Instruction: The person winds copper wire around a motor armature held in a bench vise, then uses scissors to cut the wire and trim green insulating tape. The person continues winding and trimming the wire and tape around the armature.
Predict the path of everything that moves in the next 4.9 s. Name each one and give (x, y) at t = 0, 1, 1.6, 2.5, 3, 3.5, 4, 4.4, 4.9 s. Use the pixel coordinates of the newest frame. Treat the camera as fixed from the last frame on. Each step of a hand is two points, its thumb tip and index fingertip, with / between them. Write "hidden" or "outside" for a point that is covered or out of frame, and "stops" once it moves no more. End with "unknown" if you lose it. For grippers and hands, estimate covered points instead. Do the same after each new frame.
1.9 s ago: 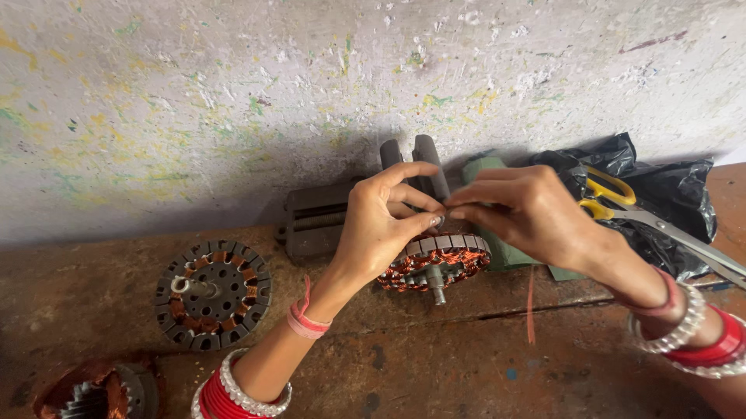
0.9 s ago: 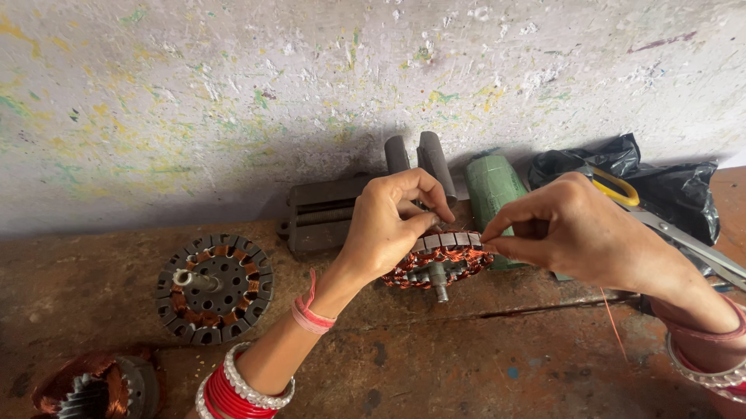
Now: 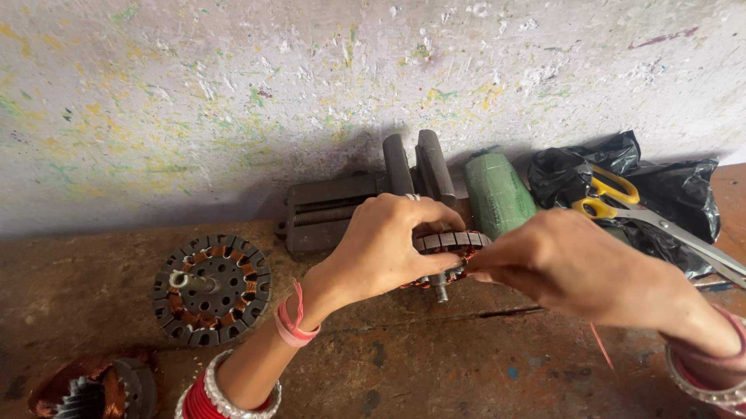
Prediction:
thin copper wire strand: (593, 329) (461, 284) (520, 356) (525, 358) (530, 358) (522, 354) (523, 354) (525, 357) (524, 349)
left hand: (458, 263)/(460, 229) (451, 255)/(458, 234) (456, 255)/(454, 242) (428, 282)/(455, 247) (428, 282)/(455, 257) (402, 275)/(427, 249) (397, 273)/(421, 251) (398, 282)/(426, 255) (425, 266)/(422, 245)
right hand: (483, 275)/(468, 272) (495, 330)/(465, 310) (486, 235)/(491, 227) (484, 263)/(473, 248) (473, 256)/(471, 247) (467, 272)/(463, 248) (464, 276)/(458, 249) (467, 275)/(457, 250) (470, 261)/(484, 219)

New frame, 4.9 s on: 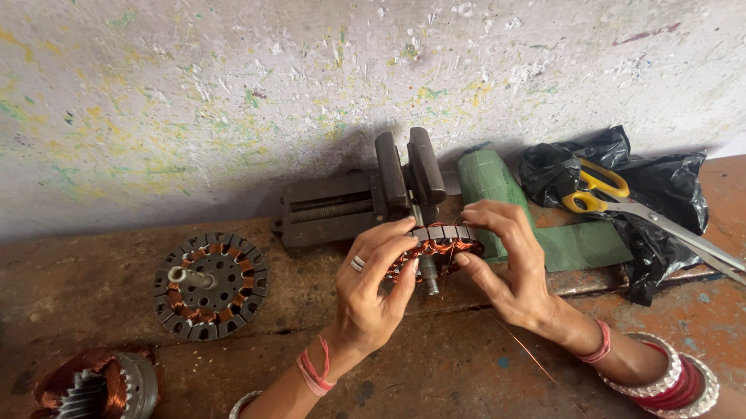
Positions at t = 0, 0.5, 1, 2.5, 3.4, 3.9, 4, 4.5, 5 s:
thin copper wire strand: (515, 339) (516, 339) (520, 340) (512, 352) stops
left hand: (415, 260)/(411, 239) (418, 254)/(412, 242) (410, 298)/(417, 250) (392, 282)/(420, 255) (391, 274)/(415, 254) (390, 270)/(414, 247) (389, 269)/(415, 247) (402, 270)/(418, 249) (390, 281)/(412, 250)
right hand: (461, 255)/(472, 212) (453, 256)/(457, 217) (452, 258)/(456, 217) (468, 260)/(443, 224) (435, 249)/(432, 233) (435, 259)/(435, 229) (441, 258)/(436, 227) (441, 255)/(433, 230) (474, 255)/(463, 207)

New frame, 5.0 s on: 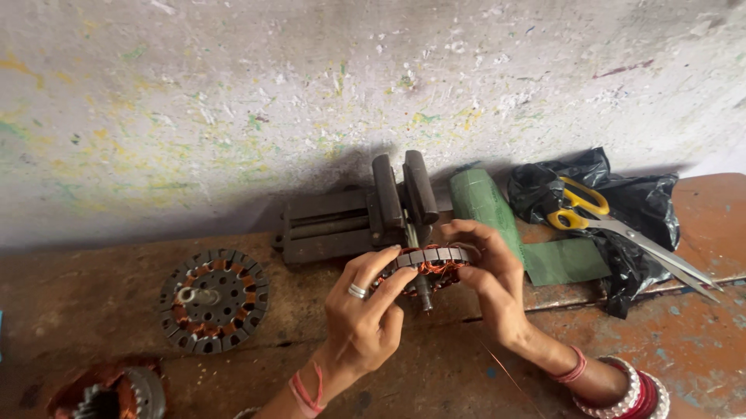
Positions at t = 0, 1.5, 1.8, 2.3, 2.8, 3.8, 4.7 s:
thin copper wire strand: (501, 365) (486, 371) (483, 372) (480, 369) stops
left hand: (385, 296)/(406, 268) (405, 282)/(406, 250) (418, 275)/(414, 248) (421, 274)/(423, 248) (421, 276)/(424, 250) (418, 275)/(421, 249) (416, 273)/(417, 246)
right hand: (463, 272)/(454, 227) (440, 282)/(454, 264) (443, 276)/(452, 264) (441, 273)/(447, 262) (455, 280)/(443, 270) (432, 282)/(427, 252) (443, 276)/(452, 262)

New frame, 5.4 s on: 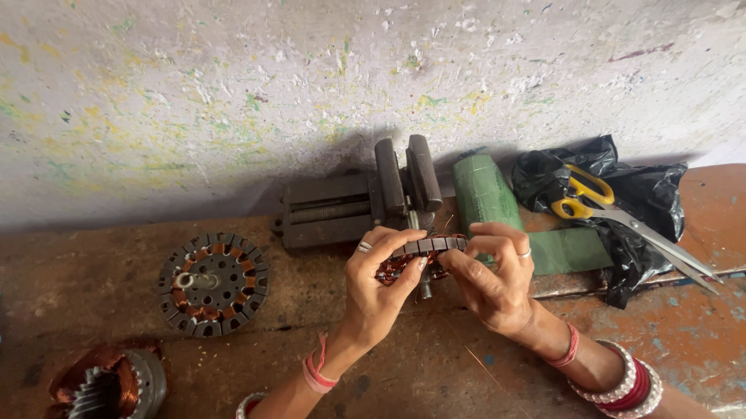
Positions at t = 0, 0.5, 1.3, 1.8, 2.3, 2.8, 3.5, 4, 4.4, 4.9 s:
thin copper wire strand: (478, 360) (478, 357) (481, 356) (478, 353) (478, 355) (456, 357) (465, 359) stops
left hand: (422, 262)/(423, 235) (420, 257)/(423, 233) (422, 258)/(426, 236) (422, 257)/(425, 234) (419, 259)/(423, 235) (422, 258)/(424, 235) (429, 262)/(418, 258) stops

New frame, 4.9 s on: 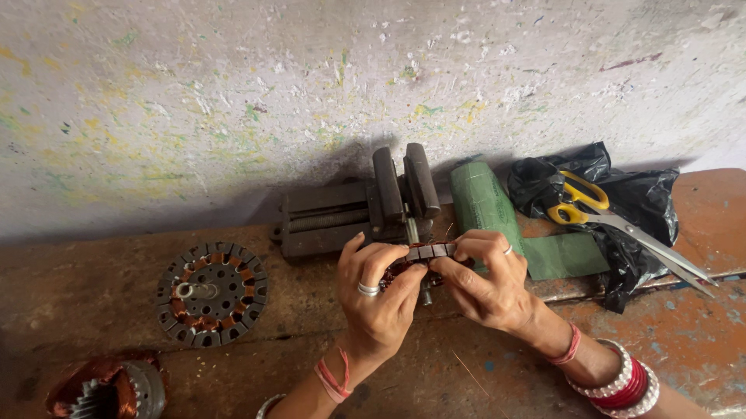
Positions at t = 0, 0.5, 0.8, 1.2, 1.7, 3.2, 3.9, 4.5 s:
left hand: (423, 273)/(421, 268) (418, 272)/(422, 261) (416, 271)/(414, 248) (420, 261)/(417, 240) (423, 266)/(422, 243) (439, 275)/(440, 257) (418, 269)/(442, 257) (414, 278)/(440, 258)
right hand: (445, 272)/(434, 257) (446, 271)/(431, 260) (452, 282)/(431, 266) (459, 259)/(459, 231) (446, 260)/(436, 241) (454, 261)/(459, 245) (456, 262)/(458, 244) (454, 261)/(438, 237)

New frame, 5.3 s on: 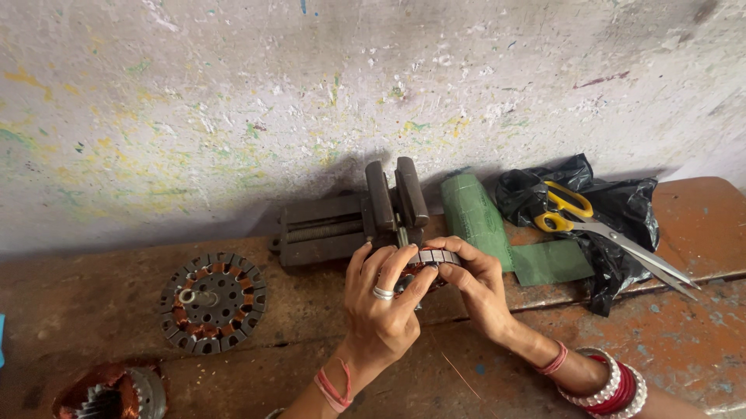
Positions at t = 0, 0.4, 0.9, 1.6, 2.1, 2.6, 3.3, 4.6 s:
thin copper wire strand: (455, 369) (454, 368) (451, 362) (449, 359) (453, 363) (454, 365) (451, 366) (440, 383)
left hand: (404, 285)/(428, 267) (406, 286)/(428, 267) (414, 283)/(430, 264) (409, 284)/(430, 267) (407, 290)/(431, 268) (409, 286)/(432, 268) (432, 268)/(427, 251) (387, 283)/(391, 250)
right hand: (444, 268)/(430, 247) (444, 268)/(431, 247) (441, 272)/(438, 245) (444, 271)/(447, 260) (446, 272)/(447, 261) (443, 271)/(448, 261) (446, 271)/(454, 255) (426, 279)/(437, 224)

